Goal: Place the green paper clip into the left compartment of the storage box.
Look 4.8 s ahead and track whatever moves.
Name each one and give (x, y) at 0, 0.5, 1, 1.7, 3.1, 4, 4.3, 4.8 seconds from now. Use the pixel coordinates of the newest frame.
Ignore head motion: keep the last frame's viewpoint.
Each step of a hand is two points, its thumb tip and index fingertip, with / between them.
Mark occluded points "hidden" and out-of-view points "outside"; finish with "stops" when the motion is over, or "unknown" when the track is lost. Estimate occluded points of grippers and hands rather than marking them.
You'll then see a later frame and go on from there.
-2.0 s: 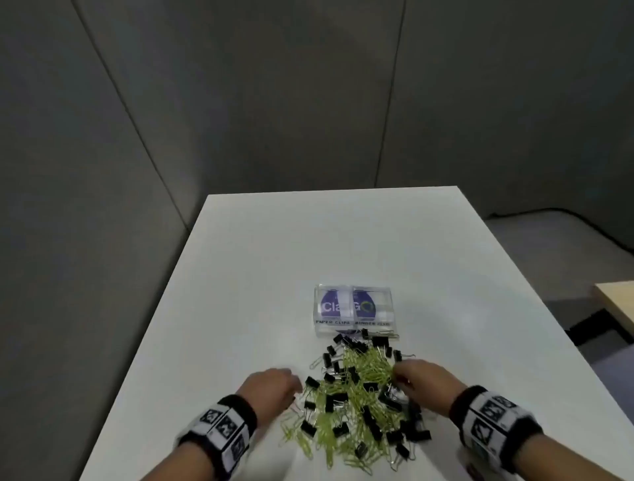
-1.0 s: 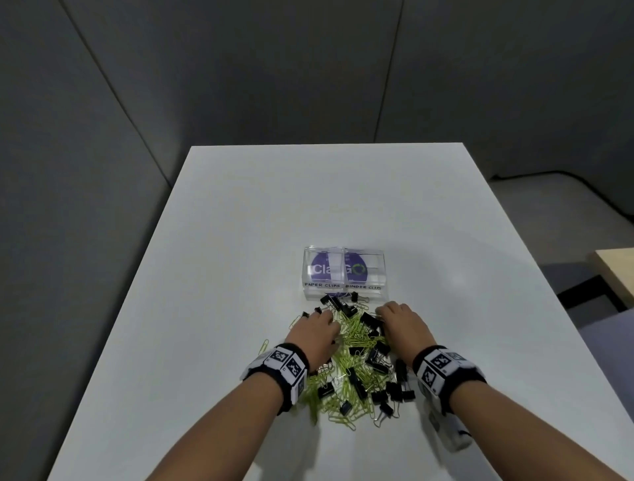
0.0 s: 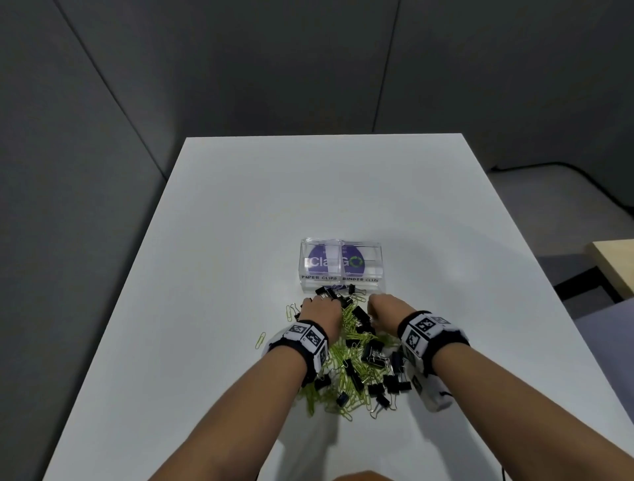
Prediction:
bunch of green paper clips: hidden hidden hidden hidden hidden (299, 279) (296, 253) (320, 263)
bunch of green paper clips: hidden hidden hidden hidden hidden (346, 276) (323, 251) (322, 267)
left hand: (336, 321)/(332, 308) (331, 320)/(334, 314) (327, 298)/(325, 302) (316, 305)/(319, 314) (332, 335)/(323, 323) (310, 277)/(310, 278) (295, 239)/(294, 242) (320, 247)/(320, 249)
right hand: (377, 316)/(372, 312) (373, 326)/(374, 323) (380, 299)/(365, 297) (365, 315)/(363, 312) (345, 335)/(351, 325) (343, 278)/(347, 281) (329, 250)/(331, 256) (345, 259)/(344, 266)

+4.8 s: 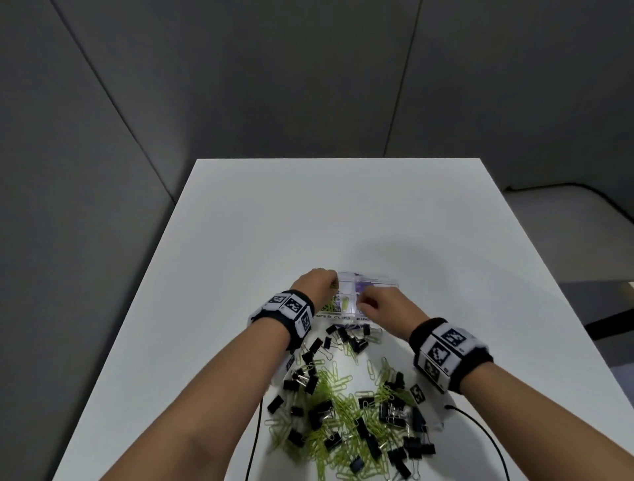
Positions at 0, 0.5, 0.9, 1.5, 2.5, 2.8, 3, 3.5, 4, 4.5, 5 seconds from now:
pile of green paper clips and black binder clips: (351, 415) (351, 415) (359, 428) (359, 423) (356, 423) (356, 423) (356, 423) (356, 423) (356, 423) (353, 424) (354, 428)
left hand: (333, 284)/(332, 285) (335, 354)/(349, 347) (343, 369)/(348, 357) (340, 361)/(340, 348) (340, 365)/(339, 357) (337, 363)/(339, 360) (337, 363)/(340, 360) (306, 342)/(309, 347) (288, 341)/(288, 339) (309, 366)/(311, 369) (336, 410)/(319, 378)
right hand: (361, 301)/(359, 308) (389, 356)/(377, 347) (396, 426)/(388, 408) (365, 367)/(363, 356) (380, 375)/(374, 367) (379, 371)/(372, 372) (379, 371)/(371, 373) (382, 349)/(376, 357) (373, 337)/(369, 343) (369, 368)/(368, 362) (356, 415)/(371, 380)

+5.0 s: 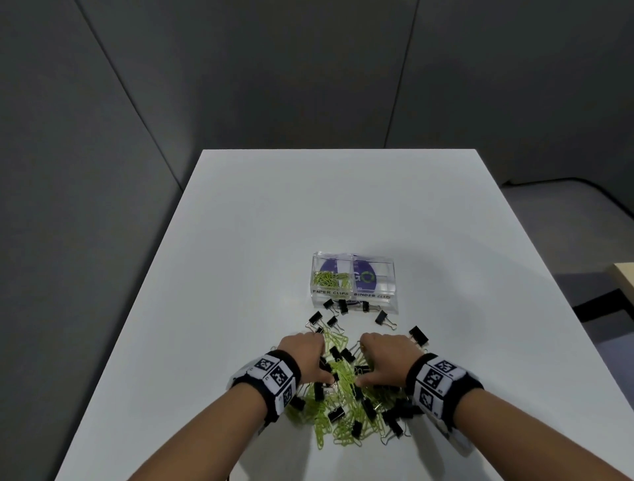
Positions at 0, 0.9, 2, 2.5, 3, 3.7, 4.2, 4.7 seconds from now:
bunch of green paper clips: hidden hidden hidden (301, 342) (301, 286) (336, 270) (332, 280) hidden
left hand: (334, 375)/(318, 348) (345, 363)/(345, 344) (330, 344)/(323, 341) (300, 342)/(292, 350) (294, 284)/(286, 292) (333, 263)/(328, 263) (314, 319)/(324, 306) (306, 322)/(308, 309)
right hand: (353, 379)/(367, 350) (350, 366)/(361, 349) (350, 352)/(354, 348) (343, 363)/(348, 364) (343, 283)/(346, 287) (362, 302)/(360, 304) (340, 346)/(336, 328) (355, 348)/(347, 332)

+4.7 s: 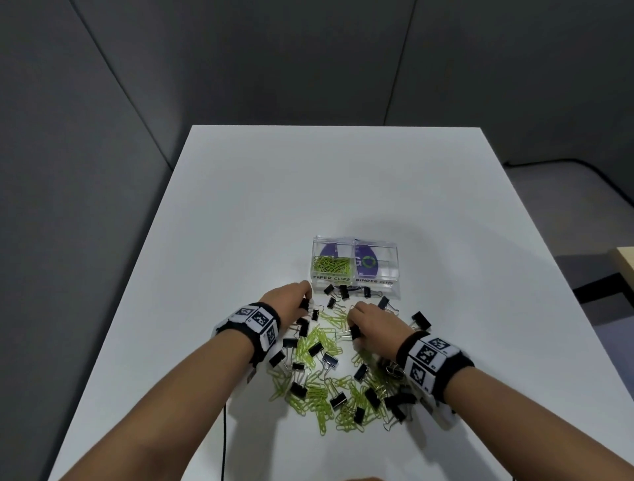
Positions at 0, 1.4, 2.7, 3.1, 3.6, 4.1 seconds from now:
black binder clip: (356, 332) (370, 317) hidden hidden hidden hidden
left hand: (306, 308)/(307, 295) (311, 325)/(328, 323) (318, 320)/(317, 319) (318, 330)/(319, 329) (311, 352)/(318, 323) (308, 346)/(316, 323)
right hand: (357, 335)/(349, 318) (387, 307)/(383, 296) (382, 299)/(381, 294) (351, 337)/(337, 324) (335, 352)/(320, 327) (339, 343)/(334, 334)

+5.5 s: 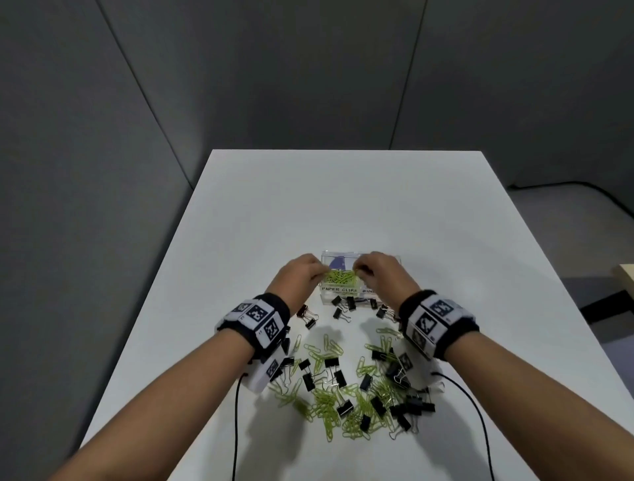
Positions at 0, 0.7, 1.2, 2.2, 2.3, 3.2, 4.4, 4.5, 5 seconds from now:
bunch of green paper clips: (329, 274) (350, 274) (341, 278) hidden hidden hidden hidden hidden hidden
large black binder clip: hidden hidden (430, 332) (387, 341) stops
black binder clip: hidden hidden hidden hidden hidden hidden (403, 378) (403, 382) (418, 341)
black binder clip: hidden hidden (284, 328) (288, 377) (288, 383) (288, 370) (318, 345) (318, 342) (321, 315)
left hand: (326, 271)/(330, 265) (349, 270)/(353, 270) (285, 322)/(277, 310) (295, 395)/(298, 356) (288, 390)/(294, 364) (291, 375)/(292, 361) (324, 350)/(323, 332) (324, 349)/(323, 333) (327, 319)/(332, 304)
right hand: (359, 269)/(353, 270) (377, 297)/(373, 301) (428, 338)/(437, 325) (385, 382)/(376, 351) (386, 389)/(370, 358) (394, 373)/(391, 354) (404, 381)/(394, 372) (406, 383)/(395, 376) (411, 347)/(412, 347)

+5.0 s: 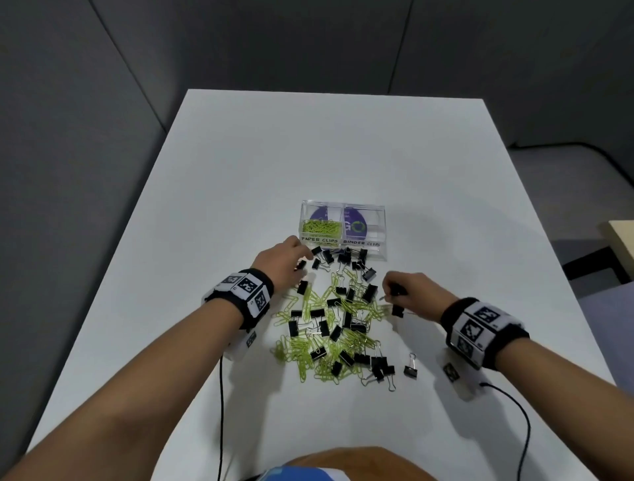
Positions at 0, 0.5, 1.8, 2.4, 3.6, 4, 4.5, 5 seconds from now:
large black binder clip: (369, 293) (369, 293) hidden (367, 274) (412, 247) stops
black binder clip: (396, 291) (373, 265) hidden hidden hidden hidden hidden hidden
left hand: (306, 269)/(312, 254) (308, 287)/(315, 273) (342, 309)/(343, 286) (335, 305)/(338, 296) (335, 294)/(335, 293) (312, 250)/(316, 247) (317, 309)/(325, 302) (321, 270)/(332, 244)
right hand: (389, 297)/(389, 296) (372, 269)/(367, 255) (369, 296)/(360, 281) (372, 291)/(372, 283) (361, 291)/(355, 282) (393, 255)/(386, 243) (373, 325)/(349, 311) (352, 275)/(338, 250)

